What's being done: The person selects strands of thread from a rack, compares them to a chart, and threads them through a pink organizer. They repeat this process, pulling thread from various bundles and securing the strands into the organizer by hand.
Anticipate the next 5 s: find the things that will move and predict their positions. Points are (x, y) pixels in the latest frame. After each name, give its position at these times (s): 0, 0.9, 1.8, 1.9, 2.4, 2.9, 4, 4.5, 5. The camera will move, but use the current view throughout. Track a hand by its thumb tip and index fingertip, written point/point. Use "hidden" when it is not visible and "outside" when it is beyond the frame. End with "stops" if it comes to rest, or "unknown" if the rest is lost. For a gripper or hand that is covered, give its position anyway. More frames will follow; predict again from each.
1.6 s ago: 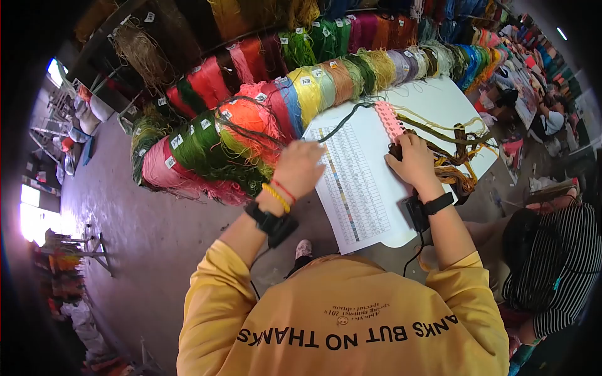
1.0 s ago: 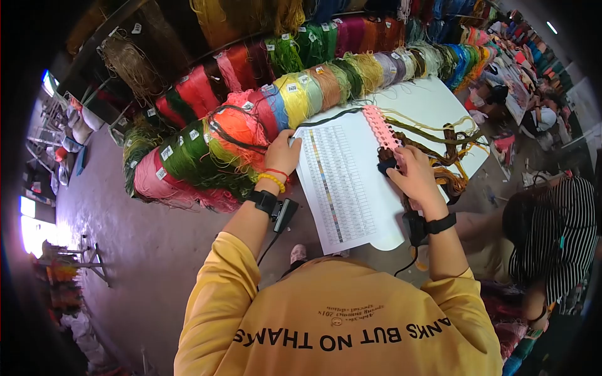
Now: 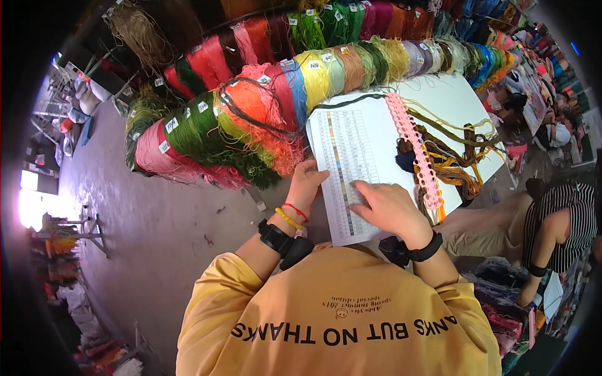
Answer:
left hand: (326, 172)/(316, 163) (333, 204)/(341, 203) (329, 204)/(336, 206) (324, 205)/(330, 206) (287, 200)/(296, 201) (270, 205)/(279, 203) (236, 51)/(249, 39) (244, 35)/(258, 20) (234, 32)/(239, 24)
right hand: (357, 208)/(359, 187) (362, 209)/(362, 190) (364, 223)/(360, 201) (364, 222)/(359, 201) (364, 220)/(368, 202) (364, 222)/(368, 203) (285, 33)/(294, 34) (281, 35)/(290, 38) (286, 29)/(294, 32)

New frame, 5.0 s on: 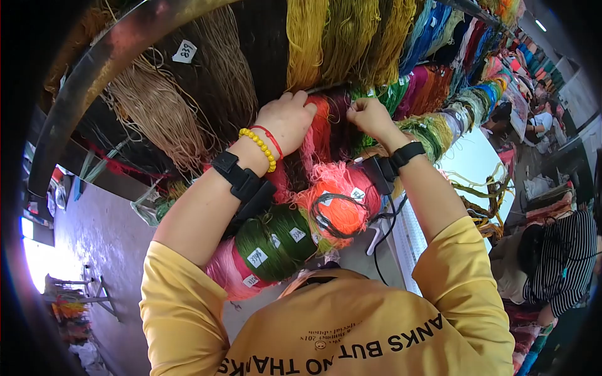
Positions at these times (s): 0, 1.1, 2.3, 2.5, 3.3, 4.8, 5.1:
maroon thread bunch: hidden (351, 118) (434, 174) (515, 272) (500, 358) (498, 346) (498, 346)
left hand: (303, 122)/(307, 111) (322, 138)/(324, 125) (332, 123)/(342, 87) (333, 125)/(342, 89) (490, 362)/(502, 350) (522, 370)/(516, 369) (522, 374)/(514, 375)
right hand: (347, 113)/(353, 116) (349, 116)/(351, 116) (484, 225)/(477, 227) unknown

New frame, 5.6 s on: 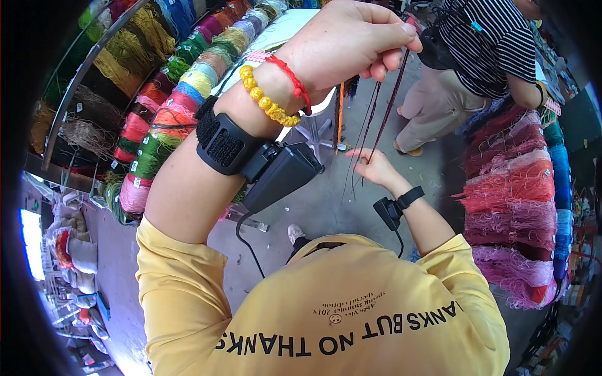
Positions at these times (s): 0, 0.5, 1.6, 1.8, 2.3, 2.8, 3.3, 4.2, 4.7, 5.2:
pink thread organizer: (259, 56) (259, 56) (259, 56) (259, 56) (259, 56) (259, 56) (259, 56) (268, 38) (270, 43) (273, 45)
maroon thread bunch: (395, 89) (391, 90) (364, 132) (363, 143) (351, 138) (323, 89) (324, 62) (250, 55) stops
left hand: (409, 31)/(412, 52) (401, 22)/(405, 43) (374, 105)/(365, 112) (374, 109)/(368, 117) (345, 113)/(335, 117) (326, 78)/(324, 82) (292, 56)/(293, 60) (252, 56)/(253, 56) (252, 59)/(254, 58) (242, 60)/(243, 60)
right hand: (357, 166)/(349, 158) (359, 164)/(355, 164) (395, 126)/(385, 93) (370, 124)/(355, 79) (348, 121)/(343, 109) (318, 90)/(316, 67) (351, 36)/(352, 37) (254, 49)/(256, 49) (251, 51)/(253, 51) (260, 52)/(261, 53)

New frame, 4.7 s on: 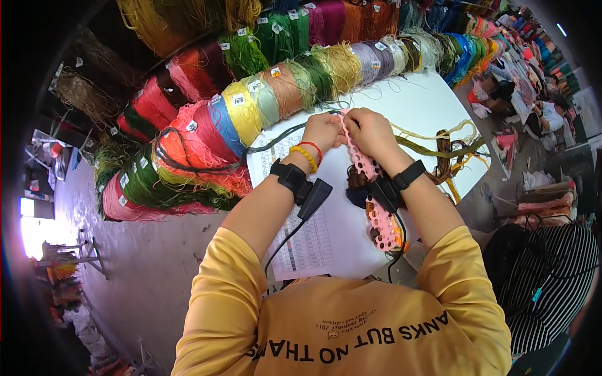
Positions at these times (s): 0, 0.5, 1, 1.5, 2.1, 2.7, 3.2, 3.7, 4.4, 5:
pink thread organizer: (371, 175) (371, 179) (371, 180) (370, 184) (368, 184) (339, 208) stops
printed color chart: (301, 216) (301, 216) (301, 216) (301, 216) (301, 216) (292, 213) (294, 209) (297, 206) (301, 203) (306, 199)
maroon thread bunch: (340, 120) (336, 128) (340, 129) (308, 130) (239, 170) (251, 165) stops
left hand: (341, 126)/(344, 124) (325, 126)/(326, 127) (335, 121)/(347, 124) (266, 119)/(269, 129) (175, 212)/(172, 208) (271, 241)/(278, 241) (277, 239)/(284, 238) (277, 244)/(289, 239) (277, 244)/(288, 241) (280, 241)/(291, 236)
right hand: (348, 120)/(350, 118) (355, 130)/(357, 128) (352, 128)/(359, 128) (345, 156)/(362, 132) (343, 153)/(363, 136) (304, 252)/(300, 239) (299, 271)/(290, 250) (303, 273)/(296, 250) (308, 268)/(306, 246) (309, 265)/(307, 242)

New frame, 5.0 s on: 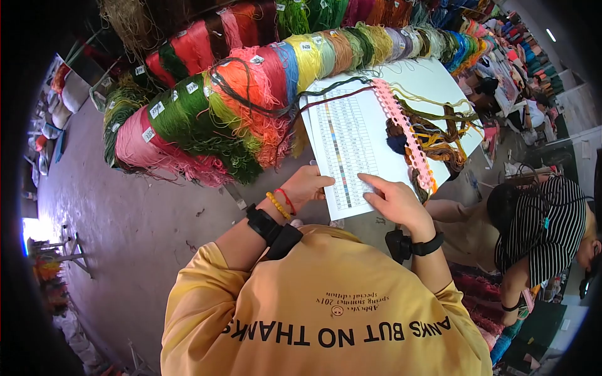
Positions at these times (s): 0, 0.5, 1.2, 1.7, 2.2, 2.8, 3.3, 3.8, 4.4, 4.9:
left hand: (334, 179)/(340, 177) (310, 155)/(311, 157) (384, 142)/(384, 139) (395, 146)/(391, 137) (388, 151)/(388, 141) (385, 149)/(386, 139) stops
right hand: (369, 197)/(364, 177) (431, 180)/(426, 167) (421, 142)/(421, 134) (414, 94)/(408, 87) (368, 3)/(368, 4) outside outside/(347, 1) stops

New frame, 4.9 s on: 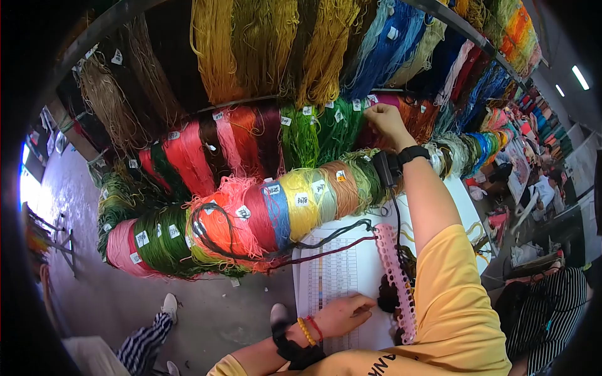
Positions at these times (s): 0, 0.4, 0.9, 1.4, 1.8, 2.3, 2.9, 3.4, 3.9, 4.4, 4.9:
thin green thread strand: (363, 113) (403, 130) (514, 332) (421, 267) (383, 235) (383, 239) (377, 244) (275, 253) (320, 281) stops
left hand: (368, 315)/(373, 304) (368, 312)/(371, 305) (369, 308)/(371, 301) (383, 279)/(382, 271) (382, 247)/(385, 244) (382, 244)/(384, 244) (382, 239)/(387, 241) (173, 267)/(173, 267) (306, 334)/(309, 330) (317, 333)/(321, 324) unknown
right hand: (366, 111)/(367, 115) (444, 122)/(438, 122) unknown

